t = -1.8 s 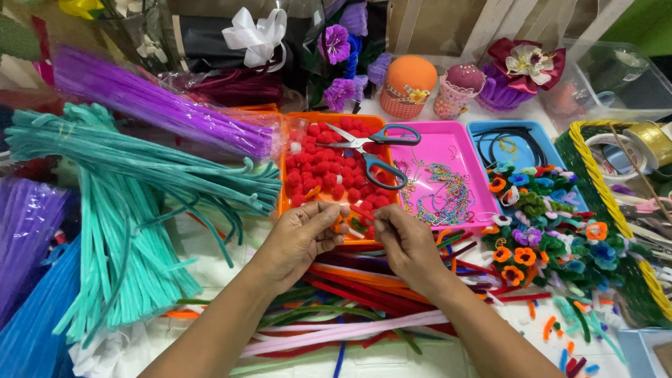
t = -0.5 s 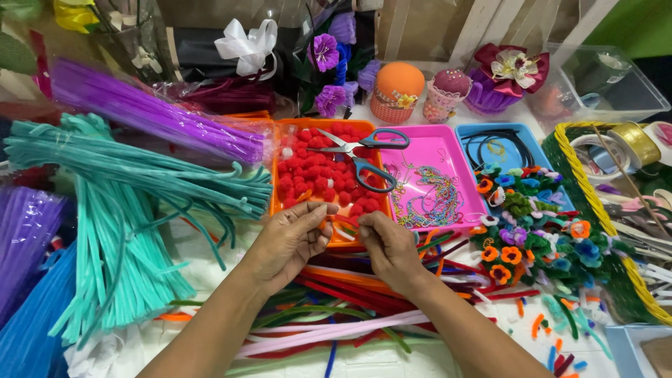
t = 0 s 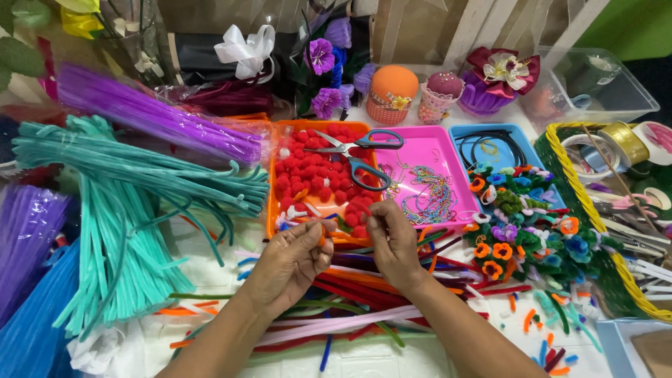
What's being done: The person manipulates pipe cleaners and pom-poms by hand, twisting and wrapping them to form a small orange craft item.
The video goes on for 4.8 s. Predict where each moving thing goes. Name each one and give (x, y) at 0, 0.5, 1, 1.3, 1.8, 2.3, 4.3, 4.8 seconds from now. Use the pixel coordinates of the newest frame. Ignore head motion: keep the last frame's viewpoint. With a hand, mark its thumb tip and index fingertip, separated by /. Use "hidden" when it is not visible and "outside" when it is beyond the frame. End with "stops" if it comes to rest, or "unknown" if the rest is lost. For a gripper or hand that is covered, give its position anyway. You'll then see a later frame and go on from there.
small orange pipe-cleaner flower: (321, 237) (316, 242) (317, 242) (314, 230) (315, 231) (318, 234) outside (347, 210)
short red pipe cleaner: hidden hidden hidden (348, 220) (355, 214) (411, 183) (390, 186) (362, 174)
left hand: (317, 226)/(334, 225) (317, 244)/(326, 238) (317, 246)/(329, 235) (316, 244)/(328, 223) (317, 249)/(329, 224) (323, 248)/(333, 235) (463, 363)/(469, 345) (349, 220)/(349, 220)
right hand: (371, 217)/(365, 219) (367, 229)/(363, 228) (358, 235)/(352, 233) (361, 230)/(358, 227) (364, 225)/(360, 226) (402, 199)/(398, 201) (387, 204)/(389, 206) (377, 191)/(371, 185)

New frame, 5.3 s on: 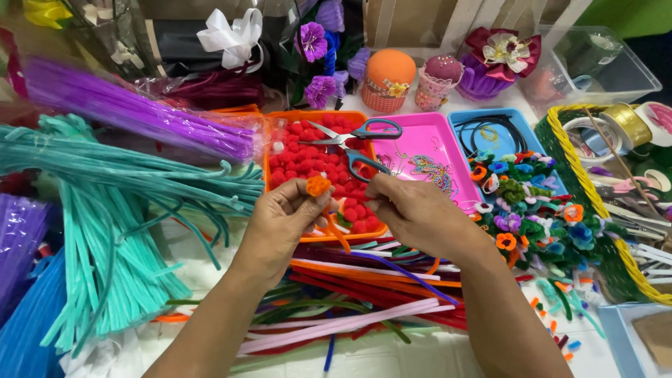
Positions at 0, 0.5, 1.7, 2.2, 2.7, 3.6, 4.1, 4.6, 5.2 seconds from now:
small orange pipe-cleaner flower: (318, 187) (325, 195) (343, 212) (335, 203) (337, 216) (333, 213) hidden hidden hidden
short red pipe cleaner: (357, 194) (356, 200) (374, 188) (371, 198) (363, 206) (375, 207) hidden hidden hidden
left hand: (330, 194)/(331, 194) (338, 203)/(338, 201) (338, 225)/(354, 209) (336, 206)/(345, 192) (336, 204)/(350, 197) (334, 198)/(339, 198) (331, 194)/(338, 193) stops
right hand: (376, 204)/(374, 200) (375, 207)/(375, 205) (391, 197)/(400, 200) (384, 205)/(384, 202) (373, 215)/(375, 214) (381, 222)/(394, 228) (411, 250)/(410, 253) (421, 250)/(422, 249) (438, 245)/(429, 238)

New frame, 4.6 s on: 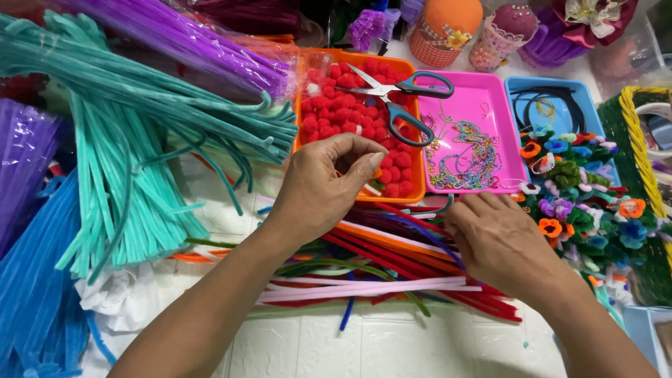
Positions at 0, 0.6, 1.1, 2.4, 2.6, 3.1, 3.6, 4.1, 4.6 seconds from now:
pile of loose multicolored pipe cleaners: (383, 254) (385, 254) (383, 254) (375, 259) (374, 259) (378, 261) (375, 264) (374, 256) (369, 258)
left hand: (378, 157)/(385, 157) (376, 156)/(382, 157) (376, 155)/(382, 152) (381, 160)/(386, 160) (380, 158)/(386, 158) (374, 147)/(382, 143) stops
right hand: (456, 230)/(457, 230) (483, 230)/(473, 221) (499, 243)/(481, 230) (399, 245)/(401, 236) (402, 236)/(407, 236) (450, 217)/(443, 216) (399, 306)/(396, 269) (430, 246)/(418, 230) (420, 252)/(411, 229)

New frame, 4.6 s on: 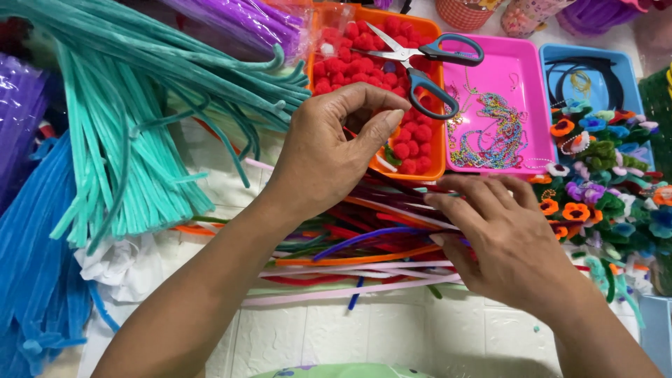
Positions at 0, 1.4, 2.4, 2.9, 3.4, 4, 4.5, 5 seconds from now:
dark maroon pipe cleaner: hidden hidden hidden (420, 191) (495, 140) (486, 138) (492, 140) (478, 123)
pile of loose multicolored pipe cleaners: (383, 236) (383, 232) (382, 232) (388, 238) (401, 244) stops
left hand: (399, 116)/(408, 112) (401, 112)/(408, 110) (405, 122)/(412, 119) (397, 116)/(409, 116) (416, 129)/(411, 137) (417, 139)/(416, 140) (426, 139)/(426, 136) (453, 121)/(456, 116)
right hand: (437, 231)/(429, 207) (409, 253)/(387, 224) (405, 195)/(410, 195) (470, 203)/(457, 190) (587, 148)/(577, 149) (559, 143)/(546, 141) (556, 150)/(543, 139) (477, 141)/(472, 121)

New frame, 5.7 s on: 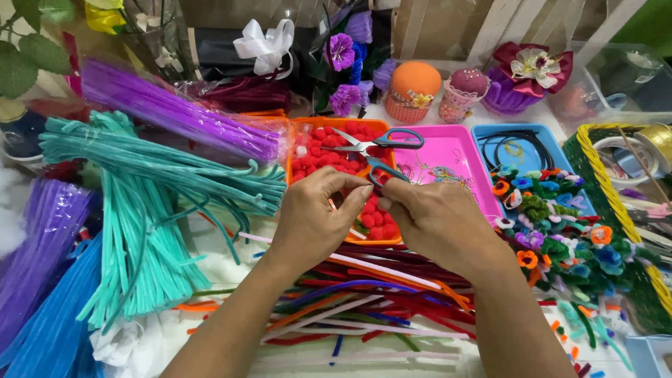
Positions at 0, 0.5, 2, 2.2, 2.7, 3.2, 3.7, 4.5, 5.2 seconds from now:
small orange pipe-cleaner flower: (364, 174) (374, 179) (366, 177) (369, 170) (373, 184) (373, 178) (367, 166) (353, 166) (349, 178)
left hand: (365, 192)/(367, 190) (372, 194)/(371, 193) (363, 184)/(365, 185) (365, 173)/(367, 183) (370, 191)/(371, 190) (362, 180)/(363, 182) (367, 178)/(368, 171) (362, 183)/(365, 178) (363, 179)/(361, 180)
right hand: (392, 203)/(391, 206) (390, 208)/(382, 216) (382, 199)/(379, 208) (375, 199)/(370, 211) (385, 202)/(385, 217) (372, 195)/(371, 207) (379, 191)/(381, 204) (372, 196)/(369, 207) (374, 197)/(372, 207)

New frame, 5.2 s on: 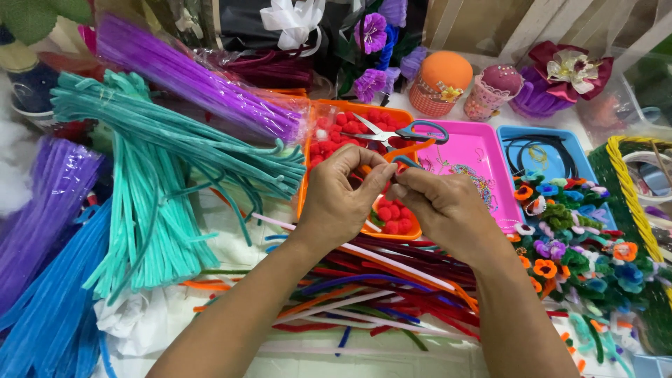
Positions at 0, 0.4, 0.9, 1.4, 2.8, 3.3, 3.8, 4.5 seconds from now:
small orange pipe-cleaner flower: (376, 166) (380, 171) (400, 170) (402, 173) (404, 185) (400, 173) (414, 194) (416, 199)
dark maroon pipe cleaner: (395, 178) (434, 159) (408, 180) (406, 179) (445, 146) (497, 167) hidden hidden
left hand: (391, 168)/(388, 170) (381, 173)/(396, 151) (395, 180)/(405, 164) (402, 190)/(409, 168) (404, 191)/(412, 177) (398, 175)/(404, 167) (405, 188)/(416, 181) (408, 199)/(427, 189)
right hand: (399, 188)/(396, 199) (446, 174)/(428, 177) (420, 182)/(419, 190) (422, 180)/(423, 194) (423, 182)/(424, 192) (413, 176)/(409, 165) (425, 188)/(437, 212) (434, 198)/(432, 206)

